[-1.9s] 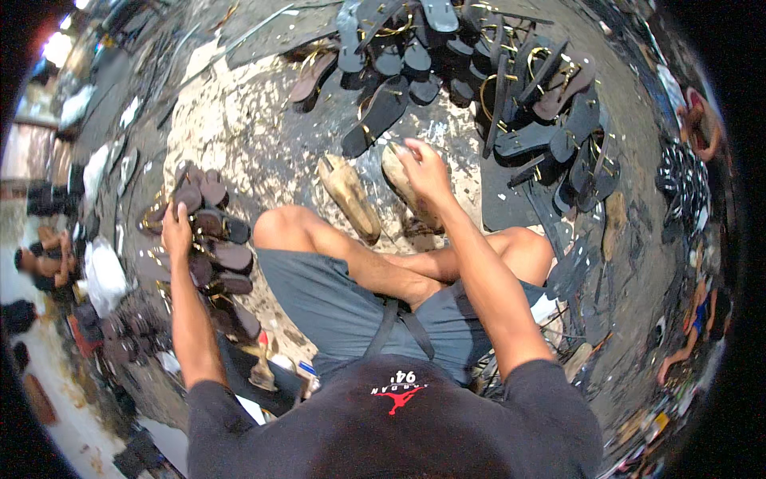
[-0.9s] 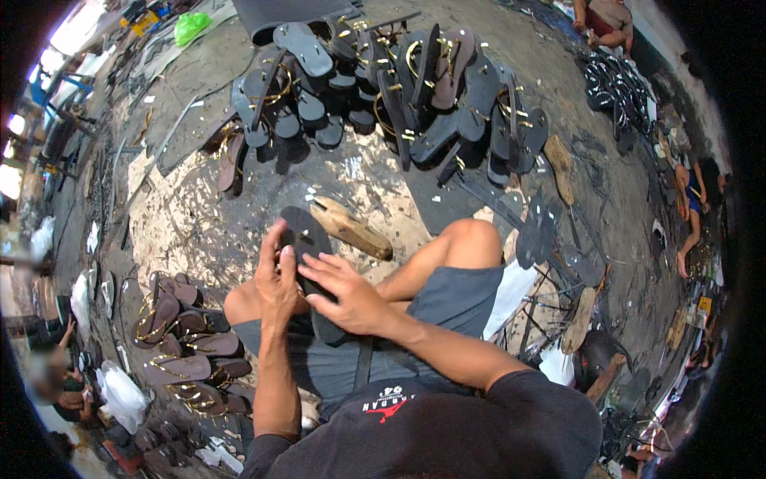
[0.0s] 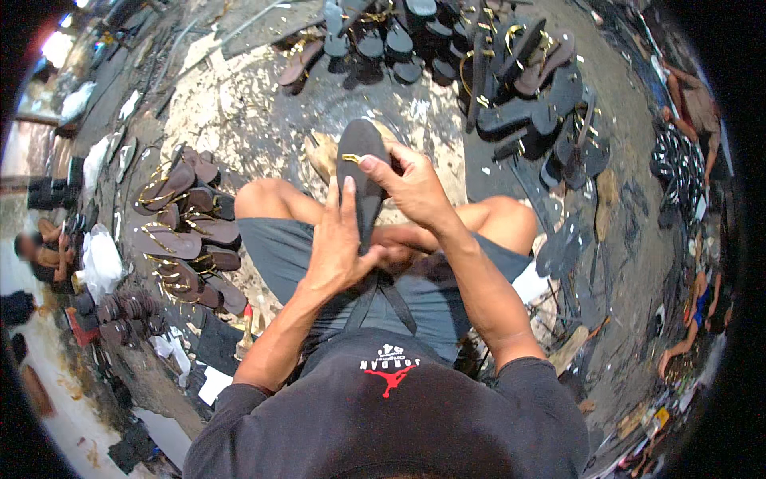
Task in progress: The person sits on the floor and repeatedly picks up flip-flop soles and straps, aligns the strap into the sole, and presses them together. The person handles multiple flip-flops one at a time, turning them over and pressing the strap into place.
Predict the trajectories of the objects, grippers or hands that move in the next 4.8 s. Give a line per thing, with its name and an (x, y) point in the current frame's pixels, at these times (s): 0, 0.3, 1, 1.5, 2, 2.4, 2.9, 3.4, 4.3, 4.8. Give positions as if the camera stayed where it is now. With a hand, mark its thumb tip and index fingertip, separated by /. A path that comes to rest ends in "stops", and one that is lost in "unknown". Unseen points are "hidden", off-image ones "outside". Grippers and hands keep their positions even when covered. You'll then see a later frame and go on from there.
wooden shoe last: (385, 137) (384, 159) (299, 185) (318, 253) (307, 291) (374, 287) (379, 297) (332, 265) (301, 212) (288, 189)
brown flip-flop with gold strap: (360, 183) (301, 162) (273, 188) (337, 228) (334, 262) (330, 248) (325, 283) (310, 239) (300, 194) (261, 194)
left hand: (377, 242)/(342, 180) (301, 178)/(304, 167) (199, 132)/(231, 94) (300, 261)/(282, 225) (284, 325)/(271, 264) (331, 316)/(322, 259) (306, 310)/(341, 313) (348, 317)/(282, 230) (323, 249)/(289, 204) (243, 250)/(241, 196)
right hand: (381, 153)/(375, 148) (391, 176)/(401, 158) (335, 254)/(353, 201) (363, 285)/(363, 242) (382, 303)/(384, 336) (403, 178)/(357, 190) (405, 184)/(352, 198) (332, 178)/(318, 177) (339, 244)/(340, 202) (309, 247)/(330, 182)

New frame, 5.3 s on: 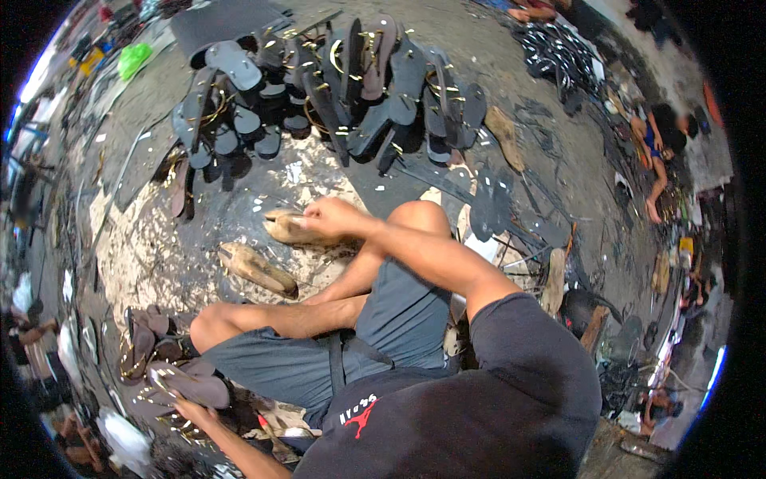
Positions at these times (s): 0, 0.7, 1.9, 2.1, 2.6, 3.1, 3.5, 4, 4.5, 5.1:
wooden shoe last: (299, 228) (327, 197) (327, 197) (288, 219) (237, 320) (201, 339) (223, 314) (282, 393) (263, 395) (226, 358)
brown flip-flop with gold strap: (189, 386) (165, 392) stops
brown flip-flop with gold strap: hidden (271, 254) (243, 297) (218, 304) (164, 273) (191, 347) (228, 283) (293, 361) (267, 363) (239, 301)
left hand: (170, 389)/(173, 380) (217, 296)/(207, 276) (251, 328)/(241, 308) (223, 328)/(222, 311) (186, 307)/(183, 297) (110, 318)/(111, 275) (241, 311)/(191, 311) (281, 444)/(243, 373) (250, 449)/(221, 368) (269, 344)/(245, 312)
right hand: (304, 220)/(306, 211) (317, 303)/(315, 294) (331, 169)/(342, 154) (320, 220)/(326, 191) (296, 332)/(286, 297) (281, 365)/(266, 316) (283, 350)/(259, 310) (329, 365)/(339, 390) (345, 350)/(344, 381) (304, 353)/(283, 297)

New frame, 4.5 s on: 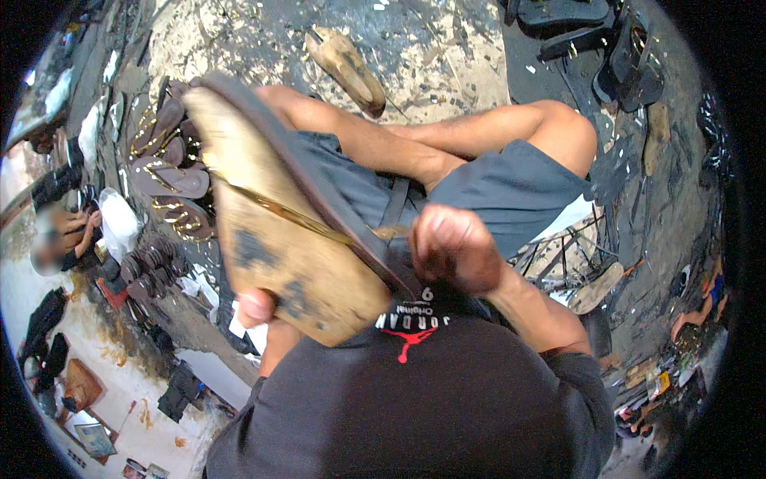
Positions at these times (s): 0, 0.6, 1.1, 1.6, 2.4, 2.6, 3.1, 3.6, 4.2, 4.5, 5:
wooden shoe last: (285, 228) (255, 165) (225, 88) (417, 53) (450, 55) stops
wooden shoe last: (346, 71) (346, 71) (346, 71) (346, 71) (346, 71) (346, 71) (346, 71) (344, 58) (293, 88) (238, 114) (313, 176)
brown flip-flop with gold strap: (314, 186) (312, 85) (215, 149) (191, 191) (167, 183) stops
brown flip-flop with gold strap: hidden hidden hidden hidden (337, 105) (386, 171) (367, 169) (258, 94) (240, 52) (183, 125) (354, 142)
left hand: (234, 320)/(242, 170) (329, 158)/(311, 104) (211, 246)/(191, 129) (170, 196)/(176, 186) (300, 62)/(274, 26) (370, 150)/(365, 110) (347, 131)/(304, 86) (276, 118)/(266, 93) (267, 118)/(249, 86) (86, 108)/(104, 43) (293, 221)/(243, 135)
right hand: (427, 216)/(396, 251) (371, 192)/(378, 105) (325, 205)/(354, 82) (408, 51)/(417, 43) (395, 183)/(390, 136) (398, 147)/(395, 121) (379, 130)/(374, 120) (352, 74)/(367, 51) (333, 164)/(350, 95) (313, 198)/(326, 127) (402, 228)/(387, 158)

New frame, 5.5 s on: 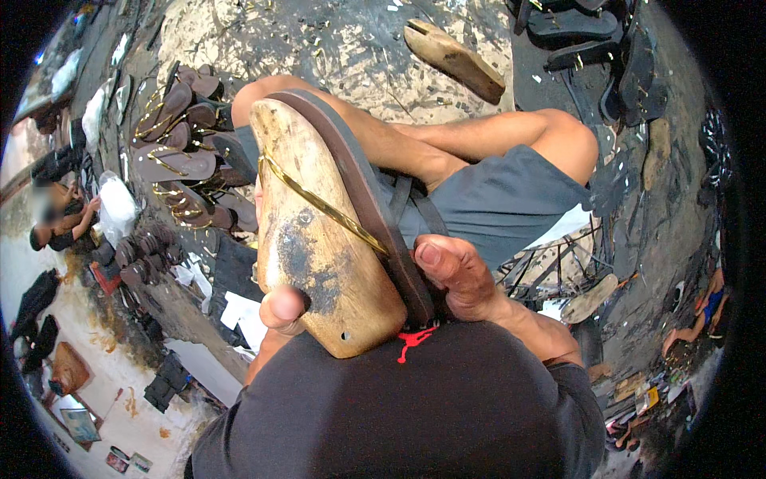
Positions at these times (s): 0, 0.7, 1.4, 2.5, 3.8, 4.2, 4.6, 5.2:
wooden shoe last: (317, 234) (395, 211) (351, 162) (231, 90) (401, 74) (401, 74) (401, 74) (344, 105)
brown flip-flop with gold strap: (365, 198) (354, 187) (407, 118) (187, 127) (216, 195) stops
brown flip-flop with gold strap: hidden hidden hidden hidden (350, 122) (371, 175) (336, 74) (234, 26)
left hand: (297, 302)/(292, 182) (316, 226)/(371, 221) (285, 252)/(242, 118) (151, 170)/(203, 71) (329, 77)/(319, 47) (355, 140)/(330, 107) (374, 141)/(320, 68) (250, 76)/(243, 56)
right hand: (423, 244)/(423, 276) (407, 73)/(343, 97) (444, 114)/(355, 140) (300, 176)/(334, 61) (389, 194)/(382, 155) (375, 141)/(361, 128) (397, 38)/(390, 21) (400, 152)/(395, 101)

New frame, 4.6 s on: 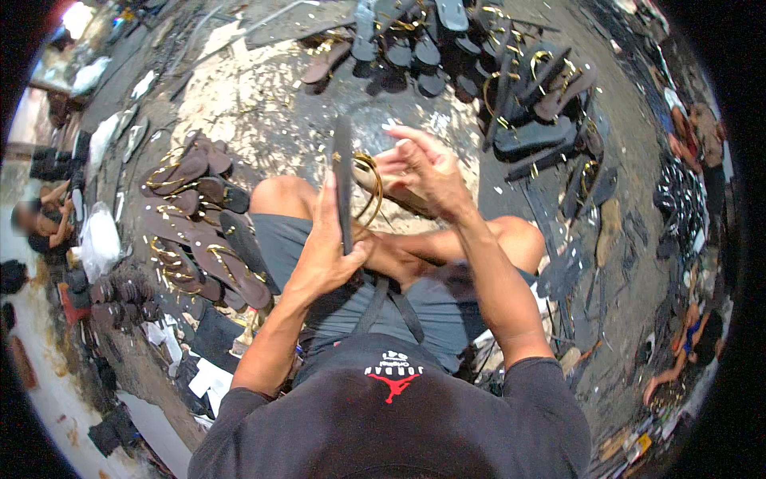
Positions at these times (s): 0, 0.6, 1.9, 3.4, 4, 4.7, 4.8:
wooden shoe last: (365, 186) (349, 213) (322, 309) (377, 270) hidden hidden hidden
brown flip-flop with gold strap: (345, 186) (274, 123) (356, 282) (384, 231) (345, 181) (332, 181) (327, 173)
left hand: (366, 243)/(334, 179) (277, 171)/(272, 151) (305, 338)/(297, 271) (375, 321)/(303, 226) (313, 223)/(322, 176) (357, 255)/(327, 196) (347, 253)/(304, 187)
right hand: (393, 162)/(388, 144) (390, 254)/(387, 214) (395, 304)/(391, 336) (362, 188)/(353, 211) (389, 248)/(369, 196) (368, 234)/(369, 193) (353, 232)/(366, 184)

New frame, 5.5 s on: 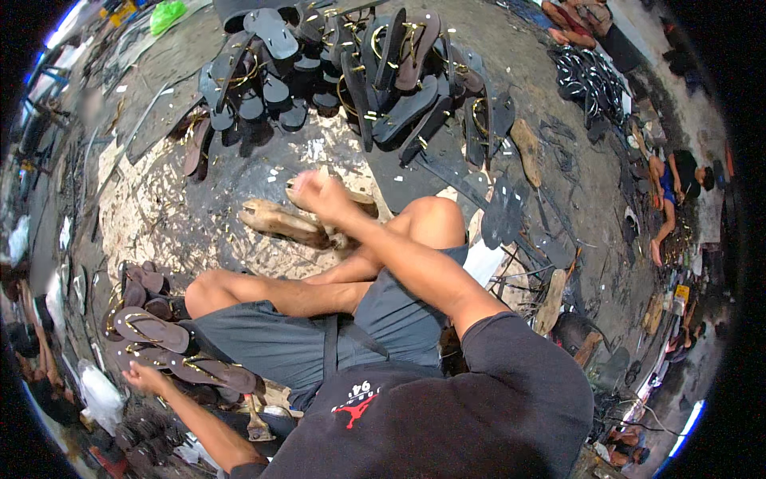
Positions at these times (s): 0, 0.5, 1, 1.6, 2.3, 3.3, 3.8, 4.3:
wooden shoe last: (357, 204) (357, 204) (357, 204) (357, 204) (266, 228) (216, 275) (261, 380) (263, 388)
brown flip-flop with gold strap: (357, 98) (364, 130) (297, 301) (300, 301) (171, 248) (213, 281) (265, 347) (271, 352)
left hand: (130, 356)/(124, 365) (168, 275)/(156, 256) (279, 285)/(274, 262) (300, 301)/(245, 265) (174, 265)/(173, 258) (205, 276)/(173, 262) (265, 419)/(232, 358) (258, 433)/(230, 367)
right hand: (301, 186)/(304, 183) (348, 110)/(364, 99) (292, 252)/(292, 234) (295, 269)/(290, 255) (306, 251)/(299, 222) (264, 324)/(252, 284) (358, 347)/(363, 378) (313, 361)/(325, 390)

